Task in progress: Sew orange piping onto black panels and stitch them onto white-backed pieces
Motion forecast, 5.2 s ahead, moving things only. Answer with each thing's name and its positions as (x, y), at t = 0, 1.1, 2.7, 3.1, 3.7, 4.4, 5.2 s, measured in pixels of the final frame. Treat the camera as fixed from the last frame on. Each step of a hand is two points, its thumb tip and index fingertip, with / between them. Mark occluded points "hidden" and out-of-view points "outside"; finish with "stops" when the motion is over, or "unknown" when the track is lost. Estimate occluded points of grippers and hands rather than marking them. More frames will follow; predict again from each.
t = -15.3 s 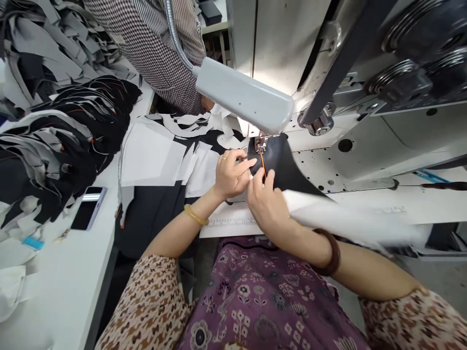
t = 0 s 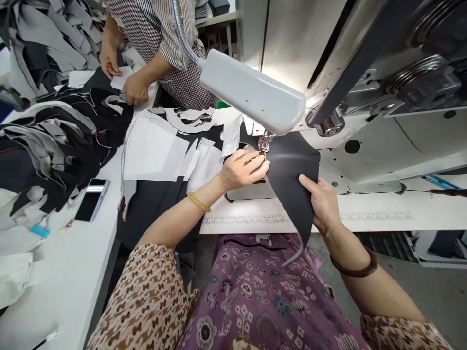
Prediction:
black panel with orange piping and white backing: (293, 180) hidden (288, 156) stops
black panel with white and grey backing: (152, 178) (149, 189) (266, 244) (258, 260) (249, 297) (249, 262) (249, 231)
left hand: (262, 168)/(268, 167) (177, 189)/(180, 183) (207, 199)/(201, 195) (228, 195)/(204, 179) (230, 201)/(233, 190) (225, 190)/(228, 187) (217, 181)/(218, 177)

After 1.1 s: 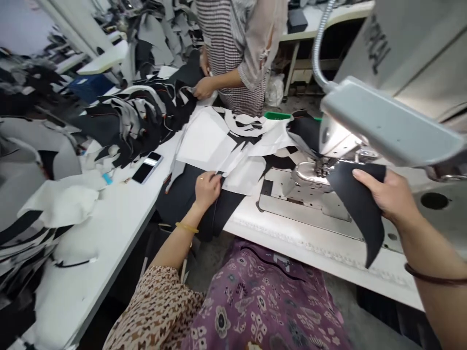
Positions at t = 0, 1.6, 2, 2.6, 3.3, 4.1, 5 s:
black panel with orange piping and white backing: hidden (355, 186) (355, 186) (355, 186) (355, 186) (355, 186) (398, 176)
black panel with white and grey backing: (201, 173) (297, 266) (296, 279) (314, 310) (313, 276) (305, 247) (340, 214)
left hand: (217, 180)/(220, 176) (240, 198)/(234, 193) (263, 203)/(245, 180) (272, 209)/(277, 200) (274, 197)/(274, 196) (266, 186)/(264, 182) (305, 185)/(308, 179)

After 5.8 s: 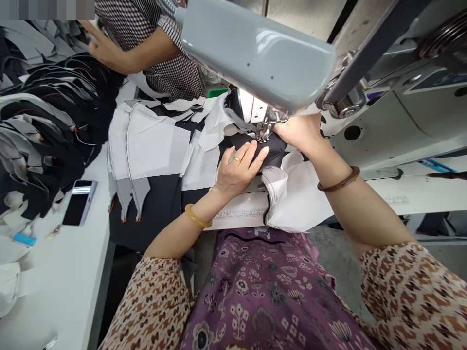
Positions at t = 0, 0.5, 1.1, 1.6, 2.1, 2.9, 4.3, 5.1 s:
black panel with orange piping and white backing: (292, 117) (296, 115) (295, 127) stops
black panel with white and grey backing: (285, 183) (288, 182) (300, 183) (305, 188) (347, 182) (341, 168) (338, 164) (337, 195)
left hand: (255, 163)/(266, 150) (253, 163)/(269, 153) (258, 163)/(269, 149) (257, 163)/(267, 148) (255, 162)/(267, 157) (261, 158)/(269, 158) (258, 159)/(266, 155) (266, 157)/(270, 155)
right hand: (276, 117)/(274, 116) (277, 120)/(276, 120) (269, 186)/(280, 174) (244, 194)/(262, 187) (294, 184)/(291, 194) (294, 172)/(295, 184) (282, 162)/(283, 175) (290, 191)/(288, 187)

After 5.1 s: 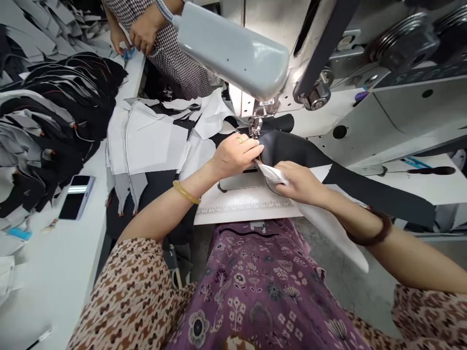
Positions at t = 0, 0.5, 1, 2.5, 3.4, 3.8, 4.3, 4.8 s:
black panel with white and grey backing: (321, 185) (321, 172) (318, 169) (325, 169) (316, 173) (328, 184) (323, 181) (325, 173)
right hand: (280, 183)/(278, 180) (288, 160)/(296, 156) (276, 165)/(272, 168) (266, 164)/(264, 171) (281, 182)/(282, 178) (287, 169)/(289, 164) (274, 161)/(268, 164) (282, 163)/(277, 173)

